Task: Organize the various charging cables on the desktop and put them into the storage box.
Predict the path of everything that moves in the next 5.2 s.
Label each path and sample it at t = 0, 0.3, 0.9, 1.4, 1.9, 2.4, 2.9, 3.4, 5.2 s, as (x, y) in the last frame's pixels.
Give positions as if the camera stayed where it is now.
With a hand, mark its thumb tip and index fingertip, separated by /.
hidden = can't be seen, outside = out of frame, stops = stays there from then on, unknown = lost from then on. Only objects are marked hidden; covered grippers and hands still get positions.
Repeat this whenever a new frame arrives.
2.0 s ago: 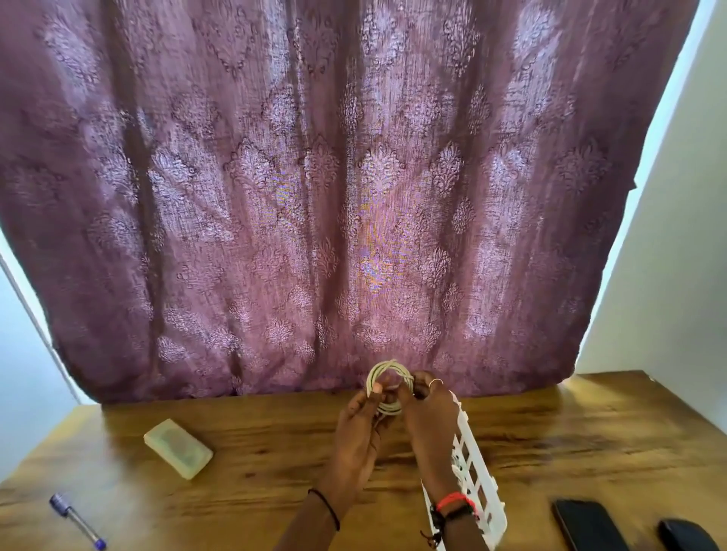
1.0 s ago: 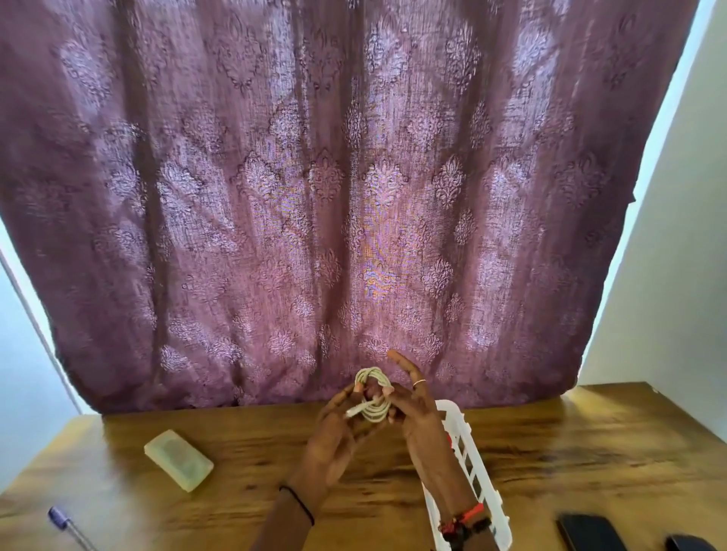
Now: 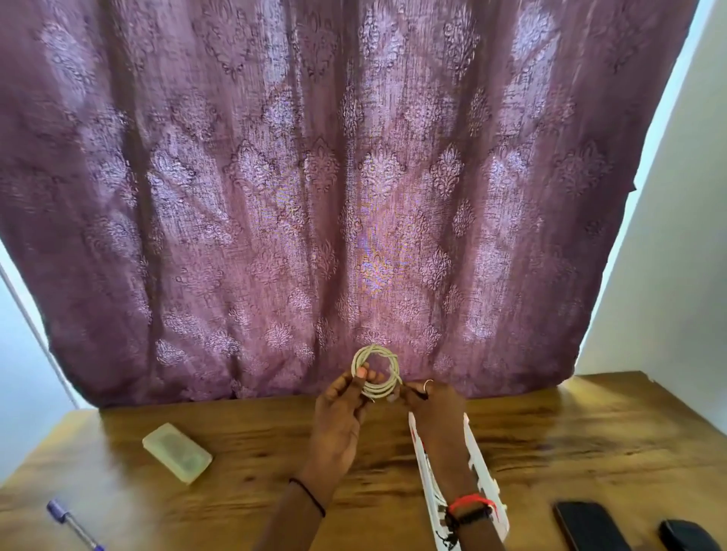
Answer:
coiled cream charging cable: (376, 371) (380, 377) (377, 384) (385, 433) (381, 415) (412, 434) (452, 470) (457, 504) (462, 522)
white slotted storage basket: (457, 477) (457, 477) (457, 477) (457, 477) (457, 477) (457, 477) (457, 477) (457, 477) (551, 445)
left hand: (366, 374)/(373, 369) (374, 384)/(383, 378) (378, 396)/(384, 390) (376, 412)/(385, 408) (364, 414)/(369, 407) (391, 430)/(396, 428) (434, 445)/(436, 447) (431, 475)/(420, 454) unknown
right hand: (399, 383)/(400, 391) (398, 381)/(390, 383) (382, 383)/(377, 378) (384, 426)/(394, 413) (411, 397)/(415, 389) (416, 428)/(421, 417) (474, 461)/(467, 457) (483, 472)/(470, 462) (482, 463)/(472, 463)

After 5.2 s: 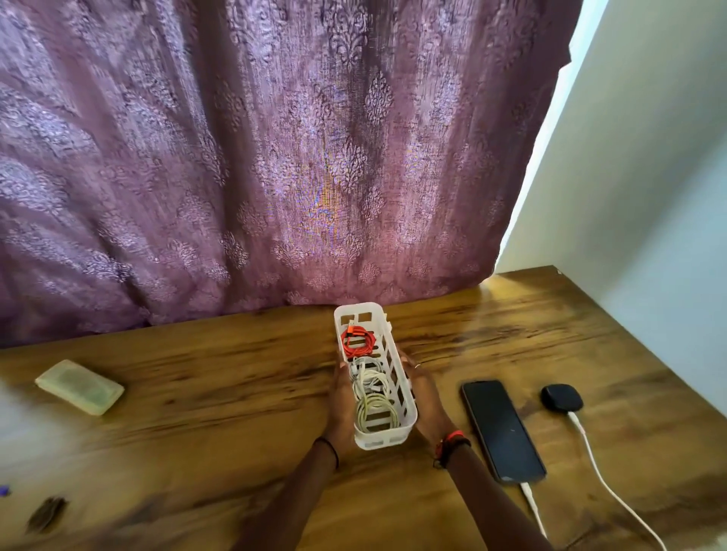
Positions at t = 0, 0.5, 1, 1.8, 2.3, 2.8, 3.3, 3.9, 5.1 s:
coiled cream charging cable: (377, 412) (445, 450) (548, 506) (678, 419) (644, 379) (606, 352) (597, 338) (602, 329) (610, 306)
white slotted storage basket: (374, 376) (441, 404) (534, 442) (652, 378) (621, 349) (587, 329) (575, 317) (579, 311) (581, 295)

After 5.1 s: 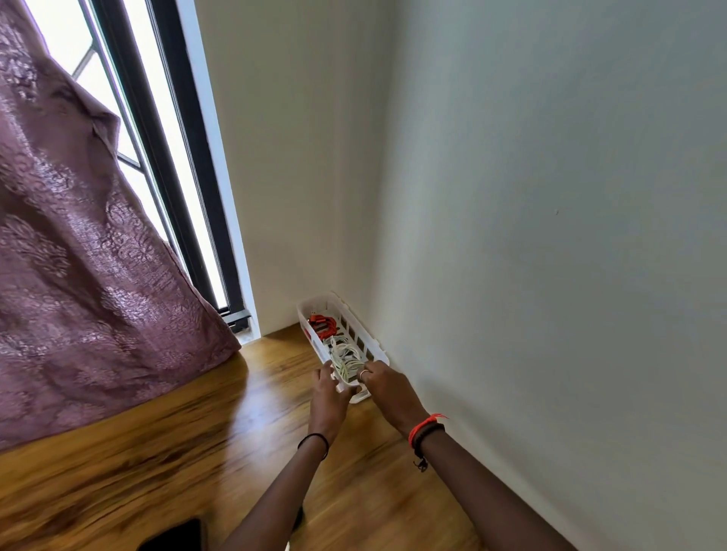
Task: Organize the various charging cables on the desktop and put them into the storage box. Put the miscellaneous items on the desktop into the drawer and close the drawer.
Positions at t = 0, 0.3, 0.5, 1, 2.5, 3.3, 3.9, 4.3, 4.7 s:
left hand: (360, 388)/(336, 360) (362, 388)/(337, 363) (360, 391)/(338, 361) (310, 389)/(298, 378) unknown
right hand: (368, 390)/(363, 379) (371, 385)/(365, 374) (370, 381)/(363, 371) (344, 392)/(354, 382) outside unknown

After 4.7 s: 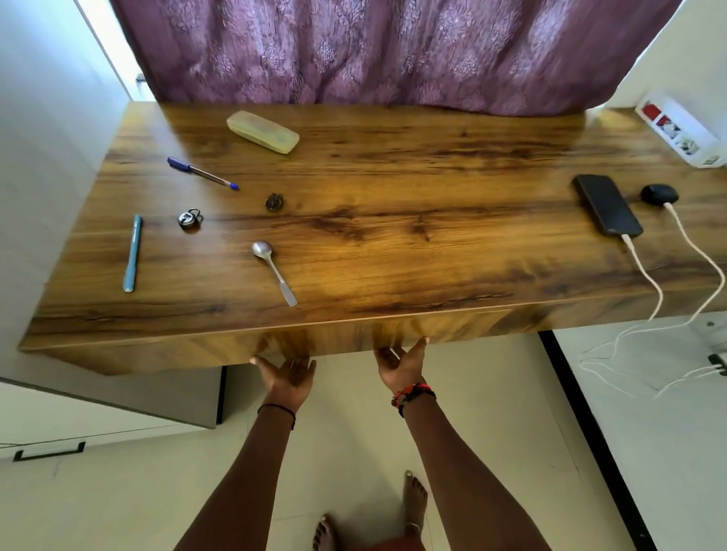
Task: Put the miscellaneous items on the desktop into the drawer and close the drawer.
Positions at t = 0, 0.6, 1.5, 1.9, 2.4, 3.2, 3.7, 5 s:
wooden desk drawer: (293, 342) (309, 361) (315, 365) (316, 380) (319, 404) (323, 417) (331, 413) (331, 413)
teal pen: (133, 253) (133, 253) (133, 253) (133, 253) (133, 253) (133, 253) (133, 253) (187, 326)
left hand: (253, 354)/(296, 350) (316, 388)/(334, 388) (293, 363)/(294, 364) (293, 405)/(293, 407) (289, 474)/(289, 465) (287, 501)/(293, 486) (235, 412)/(247, 410) (190, 349)/(193, 346)
right hand: (424, 334)/(392, 339) (380, 387)/(373, 393) (361, 352)/(364, 362) (366, 388)/(369, 398) (370, 445)/(374, 452) (371, 467)/(373, 466) (325, 401)/(322, 404) (266, 284)/(250, 287)

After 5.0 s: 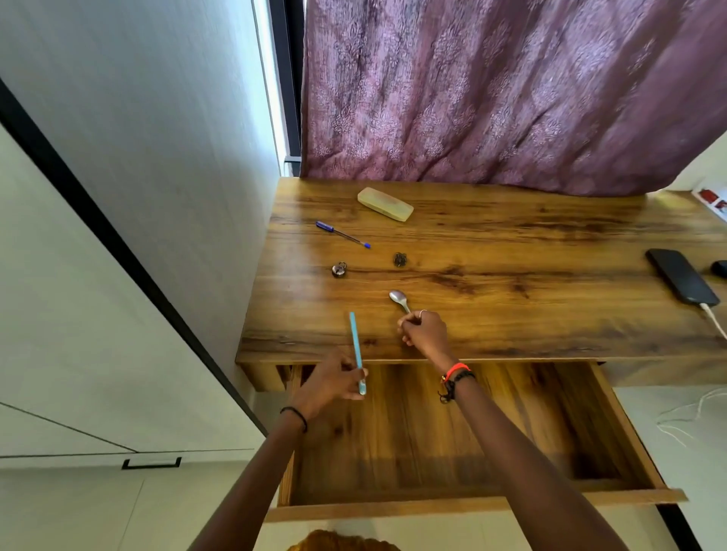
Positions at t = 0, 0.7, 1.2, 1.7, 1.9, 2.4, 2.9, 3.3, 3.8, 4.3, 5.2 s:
teal pen: (358, 353) (345, 408) (358, 411) stops
metal spoon: (407, 309) (411, 315) (409, 313) (405, 314) (410, 337) (398, 414) (388, 407) stops
round silver keychain: (338, 269) (338, 269) (338, 269) (338, 269) (338, 269) (338, 269) (338, 269) (338, 269) (338, 269) (344, 280) (420, 396)
left hand: (364, 371)/(362, 370) (345, 424)/(339, 412) (367, 343)/(365, 348) (331, 312)/(332, 306) (330, 312)/(331, 305) (329, 312)/(329, 304) (327, 311)/(328, 303) (315, 297)/(314, 289) (305, 286)/(300, 277) (306, 285)/(304, 277) (306, 289)/(305, 281)
right hand: (409, 325)/(400, 327) (424, 334)/(414, 335) (422, 325)/(420, 326) (406, 323)/(412, 327) (411, 343)/(417, 349) (401, 424)/(407, 424) (389, 419)/(393, 418) (384, 412)/(391, 411) (362, 275)/(355, 272) (346, 278)/(344, 271) (415, 405)/(420, 395)

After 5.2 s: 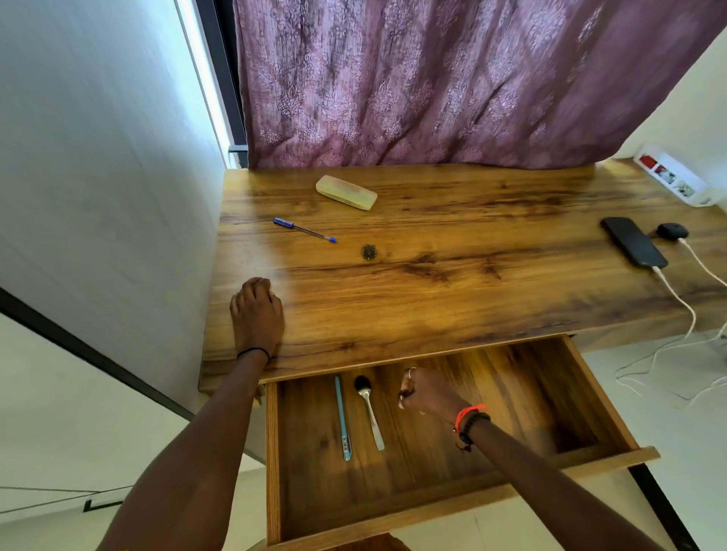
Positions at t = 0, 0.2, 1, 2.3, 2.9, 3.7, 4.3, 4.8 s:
dark metal keychain: (369, 252) (369, 252) (369, 252) (432, 359) (437, 381) stops
blue-capped ballpoint pen: (304, 231) (304, 231) (304, 231) (304, 231) (304, 231) (304, 231) (303, 229) (319, 237)
left hand: (271, 297)/(269, 287) (271, 297)/(268, 286) (283, 276)/(275, 265) (290, 279)/(279, 269) (294, 293)/(286, 282) (281, 268)/(267, 258) stops
right hand: (401, 405)/(404, 393) (400, 397)/(408, 389) (419, 307)/(426, 313) (429, 368)/(432, 359) (433, 388)/(437, 384) (398, 259)/(401, 261) (332, 228)/(328, 230) (337, 246)/(337, 246)

